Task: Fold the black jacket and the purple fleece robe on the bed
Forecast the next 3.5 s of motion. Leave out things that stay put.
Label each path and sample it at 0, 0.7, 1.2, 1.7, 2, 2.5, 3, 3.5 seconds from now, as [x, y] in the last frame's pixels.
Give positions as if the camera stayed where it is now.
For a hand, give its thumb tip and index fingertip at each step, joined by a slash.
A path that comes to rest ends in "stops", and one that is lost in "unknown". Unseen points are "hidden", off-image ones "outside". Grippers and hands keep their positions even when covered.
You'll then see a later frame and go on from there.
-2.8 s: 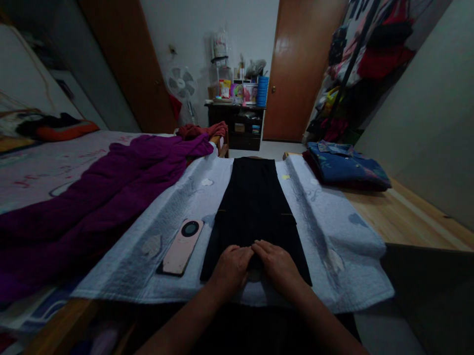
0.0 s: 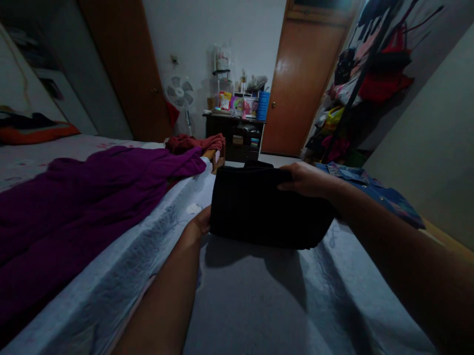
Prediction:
black jacket with brown collar: [267, 207] [258, 195] [254, 199] stops
left hand: [226, 202]/[230, 204] [236, 205]/[232, 201] [230, 203]/[221, 197] [255, 209]/[251, 201] [255, 203]/[251, 201] [254, 191]/[248, 183] [252, 191]/[248, 183] [232, 195]/[225, 189]
right hand: [281, 187]/[275, 183] [261, 165]/[260, 163] [255, 176]/[259, 167] [245, 188]/[248, 181] [250, 188]/[249, 183] [255, 192]/[257, 185] [254, 191]/[258, 185] [280, 197]/[287, 193]

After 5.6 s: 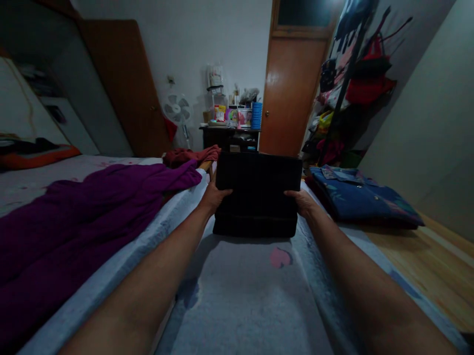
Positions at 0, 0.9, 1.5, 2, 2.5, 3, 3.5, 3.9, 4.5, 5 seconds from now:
black jacket with brown collar: [258, 195] [274, 304] [263, 344] [261, 325] stops
left hand: [234, 192]/[228, 175] [214, 282]/[220, 270] [202, 320]/[223, 304] [264, 346]/[260, 300] [222, 315]/[205, 274] [220, 313]/[219, 284] [254, 270]/[249, 248] [257, 273]/[249, 249] [257, 273]/[249, 248] [251, 270]/[246, 248]

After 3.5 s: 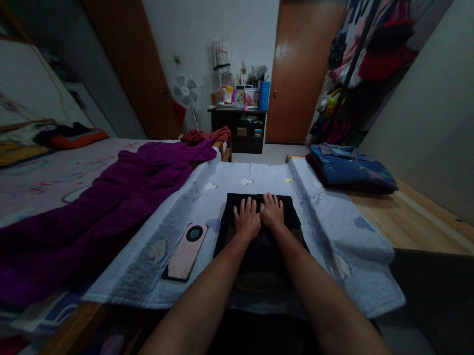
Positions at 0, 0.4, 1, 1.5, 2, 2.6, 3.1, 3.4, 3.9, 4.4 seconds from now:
left hand: [258, 212]/[255, 200] [260, 215]/[255, 201] [260, 215]/[255, 201] [256, 213]/[253, 201] [260, 214]/[253, 202] [259, 217]/[254, 204] [262, 243]/[260, 223] [258, 240]/[261, 225] [277, 264]/[274, 241] [283, 274]/[273, 241]
right hand: [262, 203]/[264, 194] [264, 205]/[273, 195] [276, 212]/[280, 202] [267, 227]/[265, 212] [258, 252]/[254, 235] [263, 272]/[254, 253] [270, 252]/[270, 233] [276, 261]/[275, 238] [286, 257]/[281, 242] [287, 262]/[286, 243]

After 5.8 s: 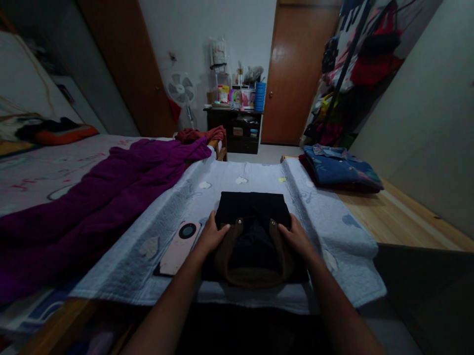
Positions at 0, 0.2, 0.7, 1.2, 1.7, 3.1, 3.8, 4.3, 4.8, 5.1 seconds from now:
black jacket with brown collar: [254, 239] [254, 238] [254, 239] [256, 238] [253, 237] [252, 238] [256, 238] [258, 225] [256, 232] [253, 234]
left hand: [228, 224]/[216, 208] [229, 220]/[215, 208] [229, 228]/[229, 219] [230, 229]/[229, 212] [226, 216]/[223, 208] [237, 254]/[233, 243] [235, 243]/[226, 231] [228, 196]/[230, 191] [240, 191]/[240, 178] [254, 213]/[254, 201]

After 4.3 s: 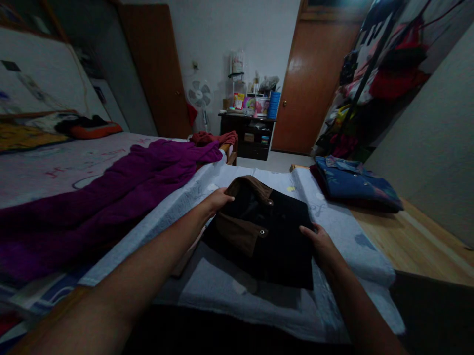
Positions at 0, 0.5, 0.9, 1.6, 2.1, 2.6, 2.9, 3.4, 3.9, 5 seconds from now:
black jacket with brown collar: [263, 235] [261, 242] [258, 243] [256, 241] [258, 241] [264, 225] [260, 228] stops
left hand: [235, 201]/[238, 196] [247, 197]/[248, 184] [260, 221]/[261, 208] unknown
right hand: [300, 226]/[304, 221] [286, 237]/[291, 222] [262, 240]/[264, 224] [273, 210]/[280, 210] [275, 212]/[277, 212] [292, 211]/[291, 205] [289, 223]/[291, 217] [277, 222]/[282, 207] [265, 227]/[269, 218] [261, 199]/[269, 192]

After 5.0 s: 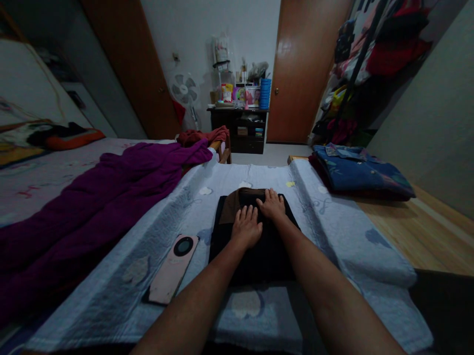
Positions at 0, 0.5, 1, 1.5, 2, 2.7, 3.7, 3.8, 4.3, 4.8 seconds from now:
pink smartphone: [173, 267] [173, 267] [173, 267] [173, 267] [173, 267] [173, 267] [170, 267] [171, 267] [175, 262] [167, 255]
left hand: [261, 223]/[257, 209] [261, 223]/[256, 210] [259, 222]/[256, 209] [254, 245]/[248, 228] [247, 250]/[240, 231] [243, 257]/[227, 237] [189, 260]/[185, 245] [189, 259]/[186, 245] [187, 255]/[184, 243] [170, 250]/[173, 240]
right hand: [258, 200]/[267, 190] [267, 201]/[273, 192] [266, 236]/[270, 220] [263, 250]/[260, 232] [262, 257]/[266, 235] [275, 257]/[283, 239] [242, 252]/[246, 234] unknown

